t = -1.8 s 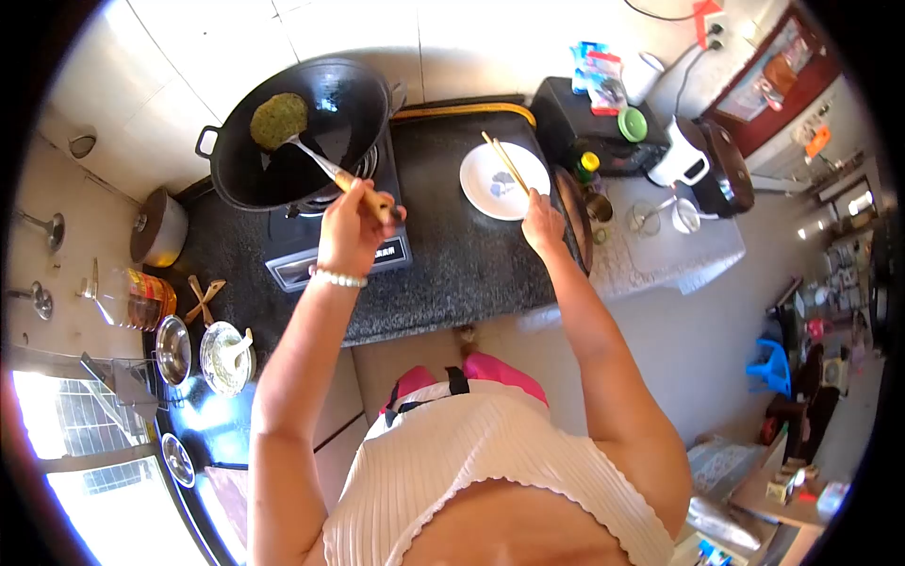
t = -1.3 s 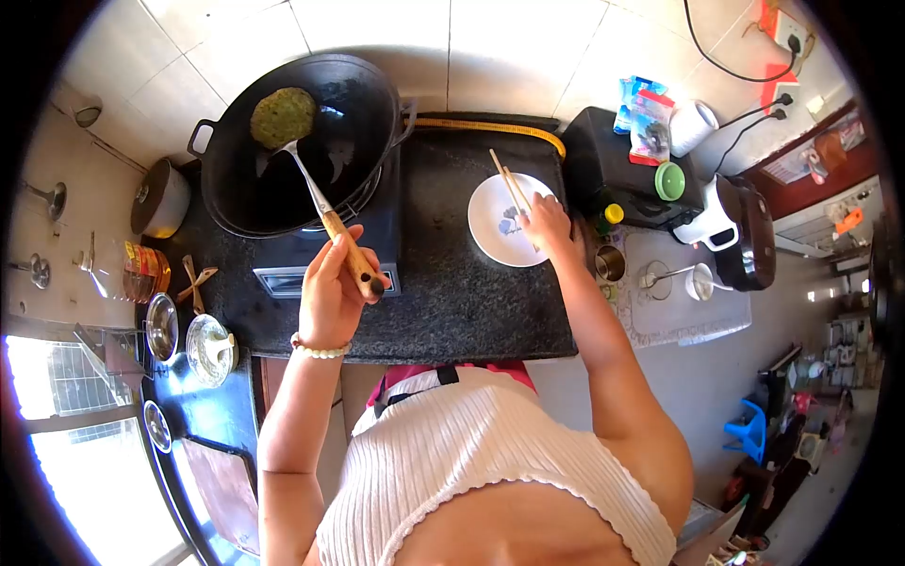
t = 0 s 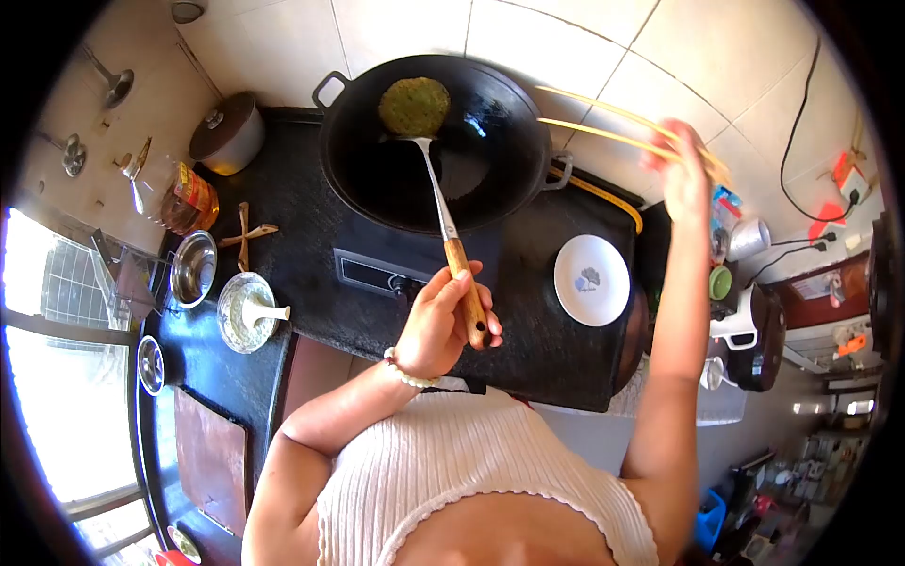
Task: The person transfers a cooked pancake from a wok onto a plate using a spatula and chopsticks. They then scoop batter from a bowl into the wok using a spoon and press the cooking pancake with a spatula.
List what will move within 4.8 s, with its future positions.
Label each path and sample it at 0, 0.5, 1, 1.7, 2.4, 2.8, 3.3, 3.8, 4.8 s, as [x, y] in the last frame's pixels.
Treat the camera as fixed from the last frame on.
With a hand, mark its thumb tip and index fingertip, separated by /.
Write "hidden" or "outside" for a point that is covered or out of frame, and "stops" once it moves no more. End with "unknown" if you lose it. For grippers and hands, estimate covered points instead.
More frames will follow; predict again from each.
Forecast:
metal spatula with wooden handle: [445, 221] [429, 213] [430, 216] [383, 219] [312, 144] [332, 84] [337, 94] [319, 136] [346, 164]
green pancake: [414, 106] [398, 100] [419, 115] [432, 104] [449, 94] [435, 93] [434, 90] [468, 119] [450, 131]
pair of wooden chopsticks: [636, 132] [482, 51] [491, 65] [487, 74] [492, 73] [451, 77] [454, 66] [509, 100] [475, 126]
left hand: [459, 269]/[480, 268] [446, 270]/[468, 269] [445, 271]/[465, 267] [354, 298]/[371, 261] [252, 188]/[273, 156] [267, 72]/[291, 68] [285, 73]/[307, 71] [255, 175]/[274, 148] [288, 184]/[311, 163]
right hand: [684, 133]/[661, 123] [489, 26]/[481, 38] [498, 37]/[491, 51] [491, 50]/[487, 65] [482, 62]/[484, 72] [432, 76]/[442, 77] [431, 64]/[441, 67] [503, 84]/[504, 93] [455, 128]/[461, 126]

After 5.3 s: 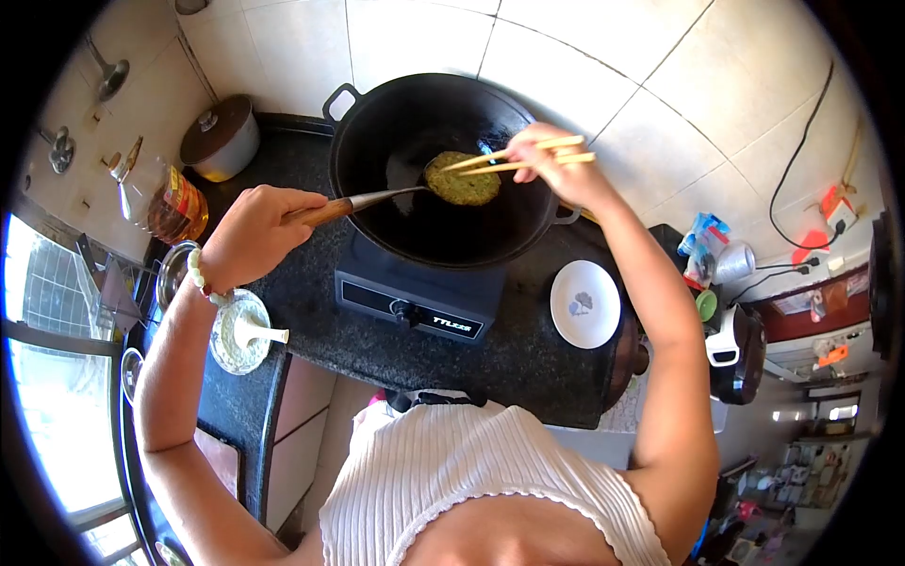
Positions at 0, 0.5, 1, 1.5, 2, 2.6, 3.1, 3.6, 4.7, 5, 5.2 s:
metal spatula with wooden handle: [365, 200] [376, 175] [380, 154] [370, 160] [369, 160] [364, 155] [379, 154] [401, 140] [400, 126] [385, 137] [369, 143]
green pancake: [462, 178] [481, 155] [480, 136] [476, 139] [476, 126] [484, 117] [477, 123] [463, 132] [490, 123] [595, 132] [658, 211]
pair of wooden chopsticks: [516, 157] [530, 182] [546, 170] [531, 191] [535, 175] [545, 115] [533, 121] [509, 131] [561, 133] [669, 187] [702, 264]
left hand: [303, 229]/[323, 205] [303, 204]/[323, 171] [309, 181]/[327, 152] [295, 187]/[313, 157] [295, 187]/[313, 160] [293, 169]/[312, 145] [318, 157]/[336, 138] [344, 136]/[358, 118] [313, 125]/[331, 107] [283, 142]/[307, 119] [258, 159]/[279, 133]
right hand: [519, 146]/[512, 157] [530, 180]/[524, 180] [553, 166]/[544, 165] [534, 194]/[528, 190] [539, 180]/[536, 175] [554, 96]/[543, 105] [537, 104]/[529, 113] [507, 116]/[502, 125] [576, 119]/[560, 126] [702, 193]/[680, 186] [731, 280]/[715, 271]

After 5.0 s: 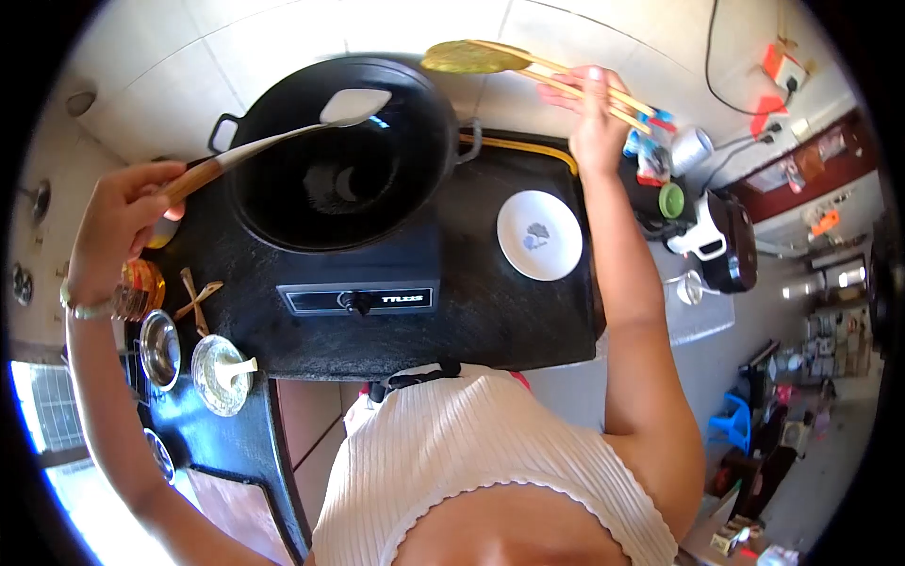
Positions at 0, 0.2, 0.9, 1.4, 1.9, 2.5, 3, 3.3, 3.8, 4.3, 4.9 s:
metal spatula with wooden handle: [243, 151] [240, 162] [252, 194] [260, 206] [268, 218] [323, 245] [380, 249] [416, 216] [372, 196] [280, 183] [120, 215]
green pancake: [474, 58] [575, 114] [566, 229] [541, 232] stops
pair of wooden chopsticks: [573, 83] [644, 155] [589, 252] [608, 257] [517, 248] [527, 223] [526, 248] stops
round metal pot lid: [141, 196] [141, 196] [141, 196] [141, 196] [141, 196] [141, 196] [141, 196] [140, 198] [137, 202] [148, 196] [122, 289]
left hand: [158, 199]/[175, 169] [150, 221]/[163, 190] [170, 275]/[173, 239] [187, 291]/[184, 258] [210, 311]/[203, 275] [284, 348]/[292, 313] [423, 376]/[384, 315] [192, 306]/[186, 279] [133, 203]/[126, 197] [141, 184]/[134, 177] [109, 314]/[94, 303]
right hand: [597, 71]/[571, 73] [675, 158]/[653, 154] [597, 257]/[599, 256] [615, 259]/[619, 257] [528, 268]/[528, 261] [535, 263]/[522, 247] [394, 316]/[391, 300] [440, 292]/[440, 261] [392, 288]/[393, 250] [263, 290]/[289, 250] [130, 223]/[136, 211]

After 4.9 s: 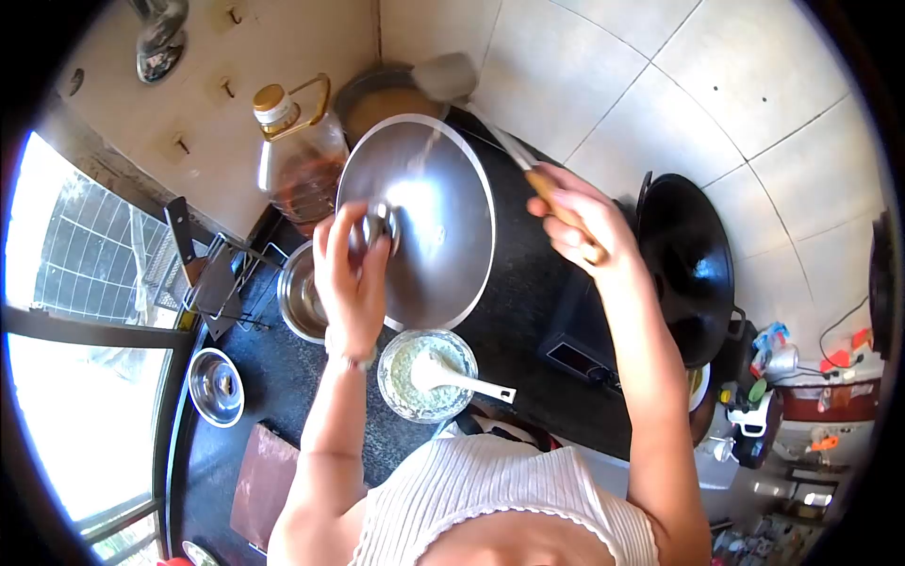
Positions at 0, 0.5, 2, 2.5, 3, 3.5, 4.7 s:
metal spatula with wooden handle: [512, 146] [411, 140] [436, 130] [743, 197] [726, 372] [739, 360] [719, 394]
round metal pot lid: [416, 224] [337, 346] [346, 343] [381, 321] [434, 178] [405, 101] [386, 102]
left hand: [381, 246]/[362, 209] [310, 374]/[291, 350] [316, 369]/[295, 344] [347, 335]/[330, 306] [415, 164]/[413, 136] [406, 86]/[399, 69] [395, 83]/[389, 71]
right hand: [558, 191]/[534, 165] [421, 153]/[418, 155] [474, 135]/[465, 142] [792, 254]/[765, 262] [756, 413]/[739, 393] [758, 406]/[747, 382] [723, 450]/[729, 417]

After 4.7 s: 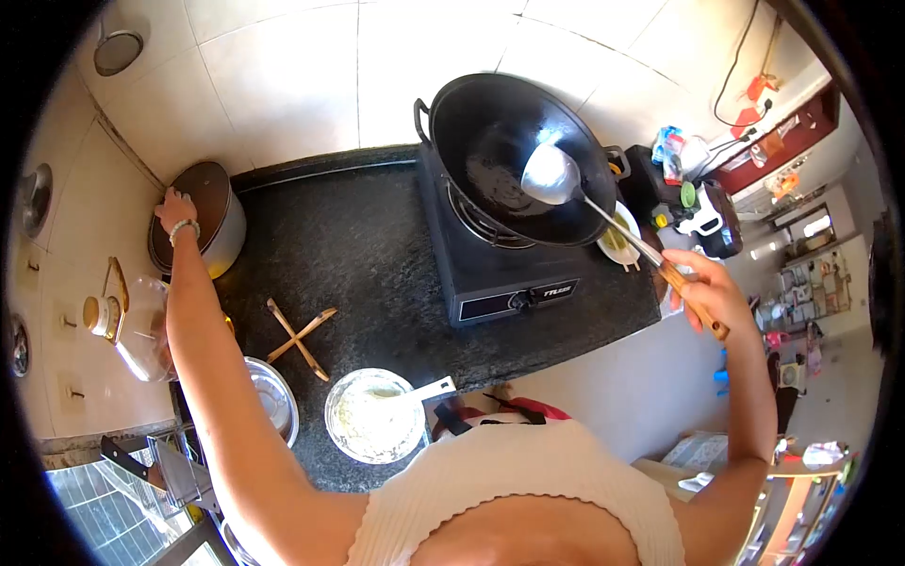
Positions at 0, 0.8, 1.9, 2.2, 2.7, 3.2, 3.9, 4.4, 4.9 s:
metal spatula with wooden handle: [639, 243] [655, 230] [668, 238] [657, 246] [645, 303] [369, 514] [350, 495] stops
white plastic spoon: [404, 399] [404, 399] [404, 399] [404, 399] [404, 399] [404, 399] [404, 399] [404, 399] [375, 395]
left hand: [185, 194]/[175, 187] [379, 441]/[354, 429] [777, 539]/[789, 531] unknown
right hand: [684, 291]/[667, 255] [678, 278]/[672, 246] [684, 270]/[683, 250] [679, 277]/[674, 256] [666, 334]/[637, 325] [411, 526]/[388, 518] [388, 515]/[371, 498] [428, 505]/[412, 509] [426, 402]/[409, 398]

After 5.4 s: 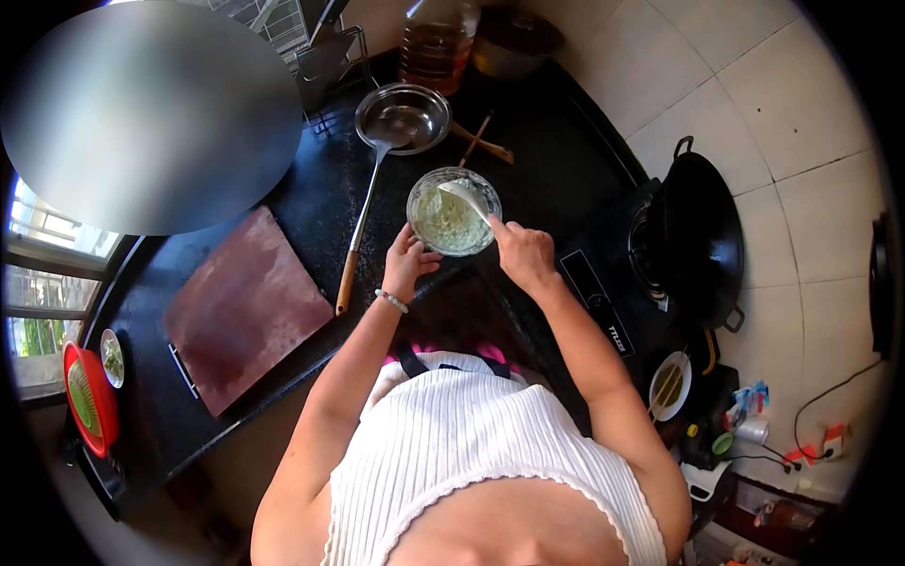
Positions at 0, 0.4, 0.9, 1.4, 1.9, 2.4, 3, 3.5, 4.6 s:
white plastic spoon: [471, 200] [470, 205] [461, 217] [454, 232] [472, 211] [482, 200] [472, 210] [475, 218] [486, 213]
left hand: [420, 243]/[419, 220] [419, 242]/[419, 218] [421, 241]/[424, 217] [421, 240]/[423, 212] [425, 237]/[430, 210] [425, 242]/[426, 211] [424, 240]/[427, 209] [424, 239]/[427, 210] [409, 191]/[422, 193]
right hand: [503, 236]/[493, 220] [502, 237]/[494, 226] [493, 241]/[487, 232] [495, 256]/[483, 244] [491, 243]/[491, 239] [497, 237]/[495, 227] [496, 238]/[494, 228] [505, 244]/[501, 239] [493, 249]/[500, 231]

